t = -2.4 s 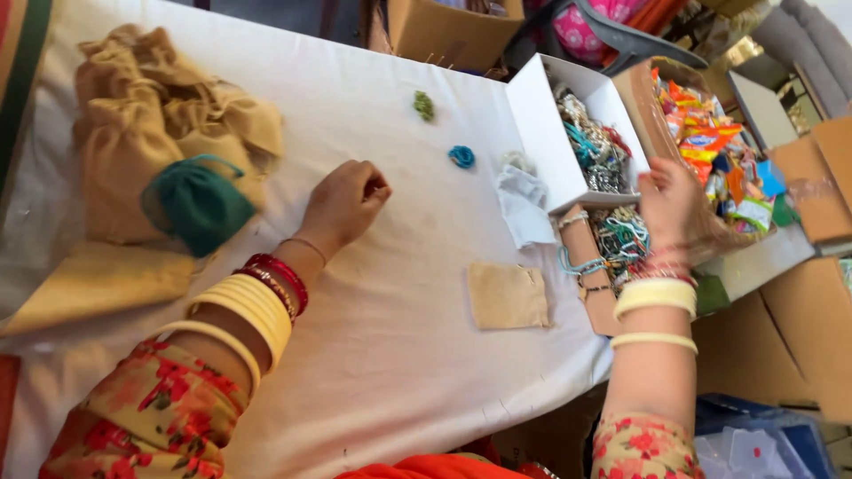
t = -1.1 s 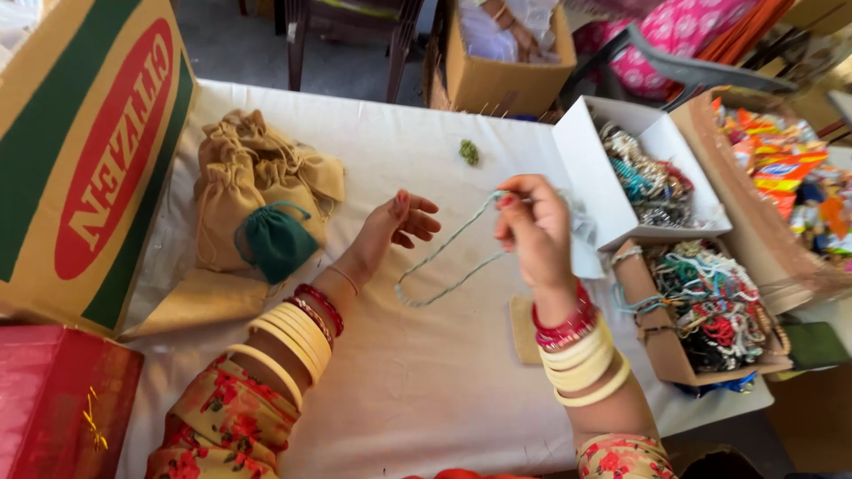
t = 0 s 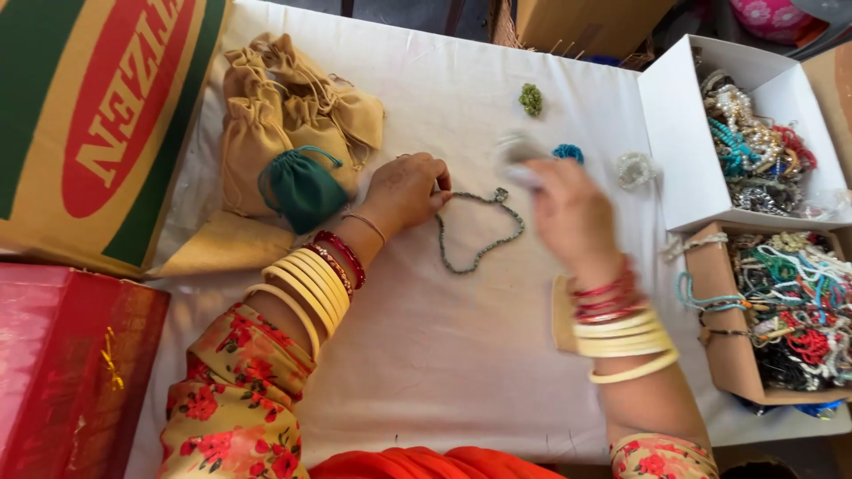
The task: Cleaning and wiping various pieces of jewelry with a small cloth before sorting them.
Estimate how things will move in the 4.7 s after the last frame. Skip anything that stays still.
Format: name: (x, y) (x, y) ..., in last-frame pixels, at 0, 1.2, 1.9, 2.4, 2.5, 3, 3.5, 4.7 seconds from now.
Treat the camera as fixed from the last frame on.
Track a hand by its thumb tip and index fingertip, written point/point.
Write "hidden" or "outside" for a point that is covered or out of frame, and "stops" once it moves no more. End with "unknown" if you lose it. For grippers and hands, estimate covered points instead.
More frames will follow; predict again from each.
thin grey-green bead necklace: (479, 232) (450, 206) (547, 221) (475, 203) (484, 204) (528, 221) (461, 205) (477, 204)
small white cloth: (520, 162) (471, 206) (446, 184) (528, 205) (546, 205) (456, 181) (491, 200) (641, 185)
left hand: (446, 197)/(441, 190) (440, 189)/(443, 185) (428, 198)/(433, 175) (431, 194)/(428, 189) (431, 192)/(428, 188) (431, 192)/(428, 180) (433, 191)/(428, 184) (534, 222)/(537, 216)
right hand: (534, 190)/(526, 167) (495, 228)/(488, 217) (461, 213)/(458, 190) (538, 212)/(537, 207) (567, 214)/(556, 206) (456, 223)/(442, 200) (511, 213)/(496, 208) (627, 201)/(637, 192)

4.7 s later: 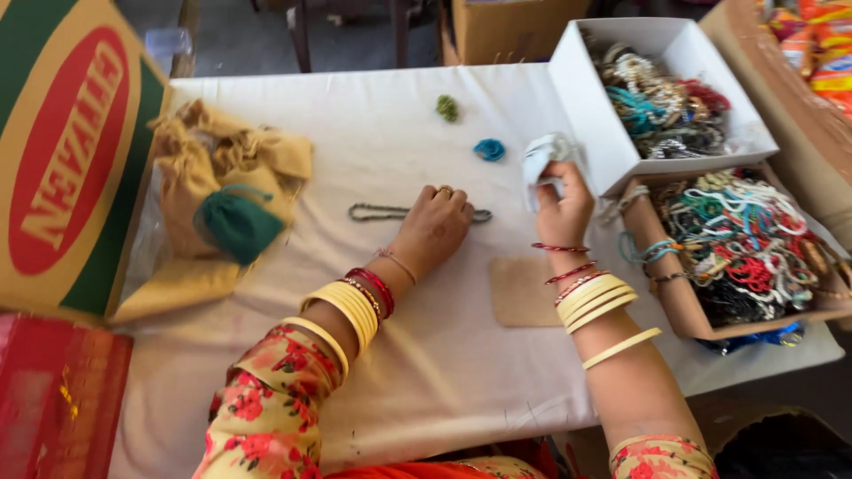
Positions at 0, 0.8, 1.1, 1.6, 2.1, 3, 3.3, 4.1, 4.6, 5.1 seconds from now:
thin grey-green bead necklace: (406, 213) (425, 224) (410, 228) (434, 222) (403, 217) (478, 211) (407, 233) (393, 239) (405, 221) (411, 221)
small white cloth: (546, 162) (553, 163) (487, 181) (368, 223) (425, 183) (386, 210) (427, 195) (400, 205) (434, 168) (466, 181)
left hand: (463, 218)/(465, 212) (394, 241)/(385, 230) (368, 242)/(355, 227) (373, 249)/(366, 242) (376, 248)/(372, 242) (388, 251)/(379, 232) (384, 248)/(375, 240) (373, 247)/(364, 247) (367, 234)/(355, 220) (363, 239)/(355, 236)
right hand: (543, 179)/(546, 169) (555, 173)/(559, 165) (507, 194)/(503, 189) (394, 256)/(380, 256) (442, 209)/(430, 205) (410, 239)/(398, 236) (450, 216)/(435, 220) (423, 236)/(419, 235) (445, 202)/(445, 197) (480, 194)/(469, 195)

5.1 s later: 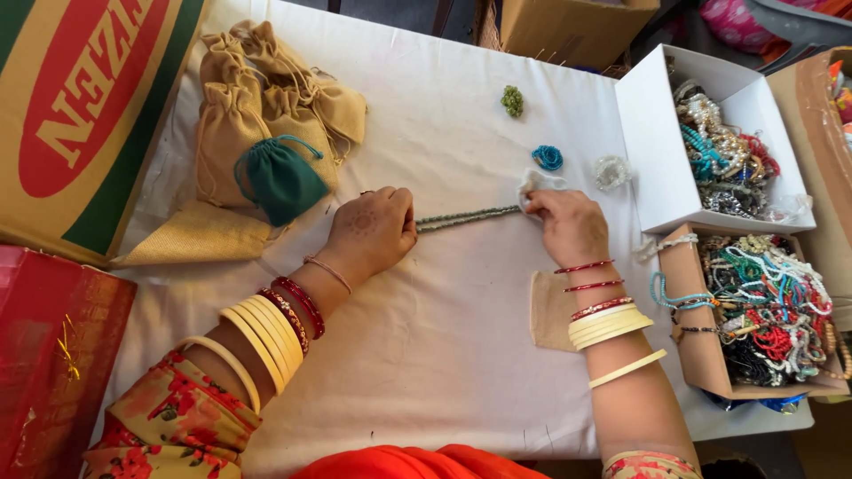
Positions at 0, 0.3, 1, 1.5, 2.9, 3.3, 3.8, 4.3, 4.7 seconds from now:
thin grey-green bead necklace: (466, 217) (461, 219) (477, 218) (445, 216) (472, 223) (448, 218) (464, 241) (456, 242) (463, 245)
small white cloth: (537, 190) (517, 178) (543, 192) (490, 192) (601, 226) (619, 245) stops
left hand: (409, 223)/(403, 218) (423, 230)/(411, 210) (421, 233)/(409, 214) (417, 228)/(408, 222) (412, 213)/(403, 192) (416, 222)/(412, 223) (451, 224)/(456, 229) (454, 216)/(461, 202) (459, 233)/(473, 238)
right hand: (539, 205)/(528, 203) (518, 209)/(504, 202) (553, 203)/(542, 196) (493, 221)/(476, 218) (600, 238)/(603, 229) (466, 231)/(460, 206) (484, 223)/(486, 220) (461, 267)/(466, 260) (478, 240)/(477, 236)

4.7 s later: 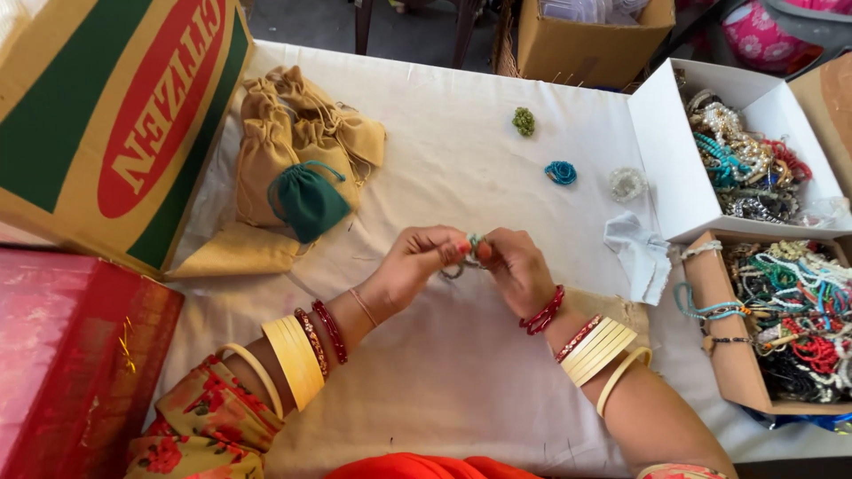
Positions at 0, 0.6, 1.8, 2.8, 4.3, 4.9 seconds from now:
thin grey-green bead necklace: (466, 255) (468, 255) (457, 267) (457, 256) (473, 127) (473, 127)
left hand: (461, 244)/(475, 249) (465, 264)/(462, 261) (472, 280)/(454, 256) (458, 257)/(460, 242) (478, 211)/(474, 201) (476, 210)/(472, 207)
right hand: (480, 251)/(479, 247) (477, 253)/(484, 251) (465, 269)/(470, 258) (470, 261)/(471, 249) (521, 223)/(522, 206) (704, 163)/(717, 147)

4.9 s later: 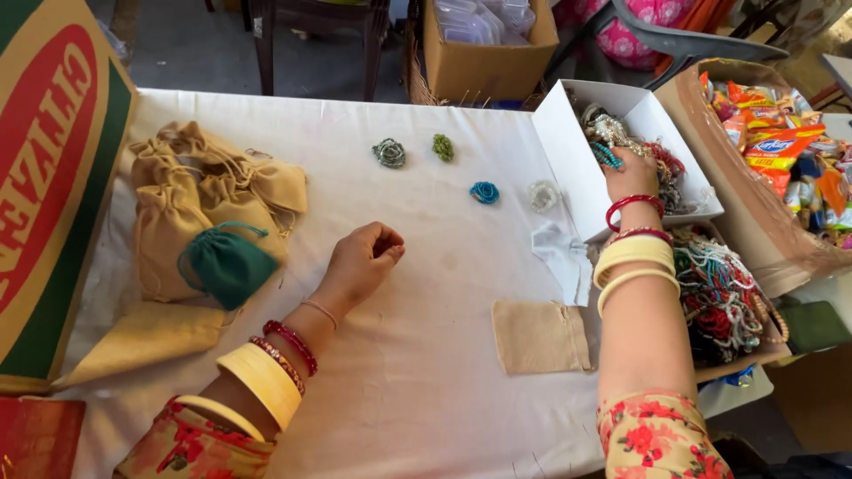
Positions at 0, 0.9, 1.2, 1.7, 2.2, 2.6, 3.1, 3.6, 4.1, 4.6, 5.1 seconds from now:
small white cloth: (563, 259) (563, 259) (563, 259) (563, 259) (563, 259) (551, 254) (536, 248) (522, 241) (424, 252) (416, 238) (483, 227)
turquoise multi-strand bead necklace: (608, 157) (515, 216) (344, 321) (447, 282) (520, 242) (415, 281) (420, 274) (424, 274) (407, 274) (404, 271) (420, 261)
left hand: (399, 246)/(394, 242) (399, 243)/(396, 239) (383, 219)/(395, 231) (413, 294)/(416, 288) (429, 277)/(430, 244) (365, 223)/(363, 219) (371, 258)/(373, 245) (374, 268)/(360, 257) (358, 277)/(355, 268) (391, 287)/(371, 265) (358, 258)/(346, 245)
right hand: (604, 164)/(613, 147) (508, 209)/(514, 205) (388, 304)/(375, 295) (485, 221)/(486, 215) (542, 192)/(537, 191) (463, 231)/(450, 209) (483, 240)/(485, 229) (520, 235)/(513, 214) (461, 256)/(445, 255) (449, 242)/(435, 234) (499, 244)/(502, 235)

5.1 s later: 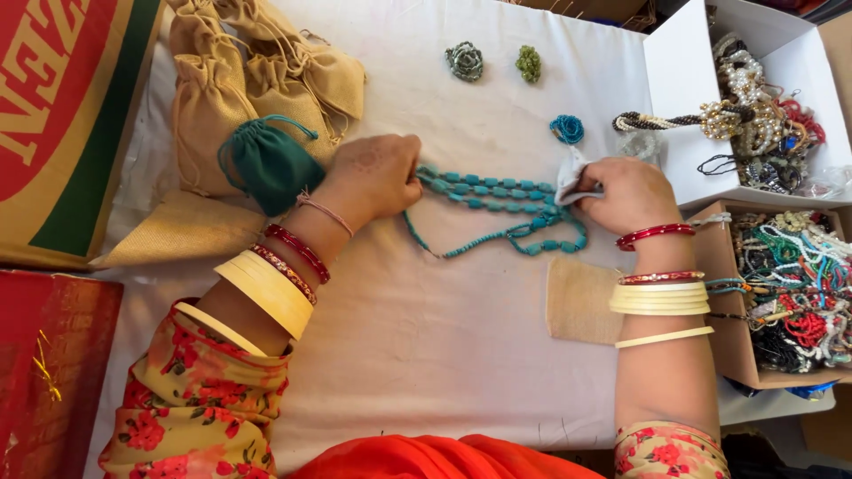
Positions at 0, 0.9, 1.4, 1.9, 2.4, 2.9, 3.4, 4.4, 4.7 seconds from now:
small white cloth: (572, 178) (575, 186) (495, 176) (560, 176) (582, 194) (549, 189) (486, 158) (504, 154) (516, 157)
turquoise multi-strand bead necklace: (493, 204) (490, 191) (483, 212) (499, 203) (496, 195) (486, 193) (472, 225) (479, 203) (479, 200)
left hand: (416, 184)/(406, 166) (397, 168)/(403, 153) (452, 182)/(452, 175) (464, 211)/(456, 165) (433, 168)/(429, 155) (425, 180)/(422, 165) (435, 203)/(426, 189) (429, 215)/(415, 203) (429, 211)/(417, 205)
right hand: (578, 201)/(583, 191) (600, 199)/(579, 205) (530, 199)/(508, 198) (592, 184)/(579, 184) (599, 206)/(590, 201) (562, 206)/(555, 200) (491, 196)/(462, 176) (505, 183)/(496, 146) (510, 182)/(495, 157)

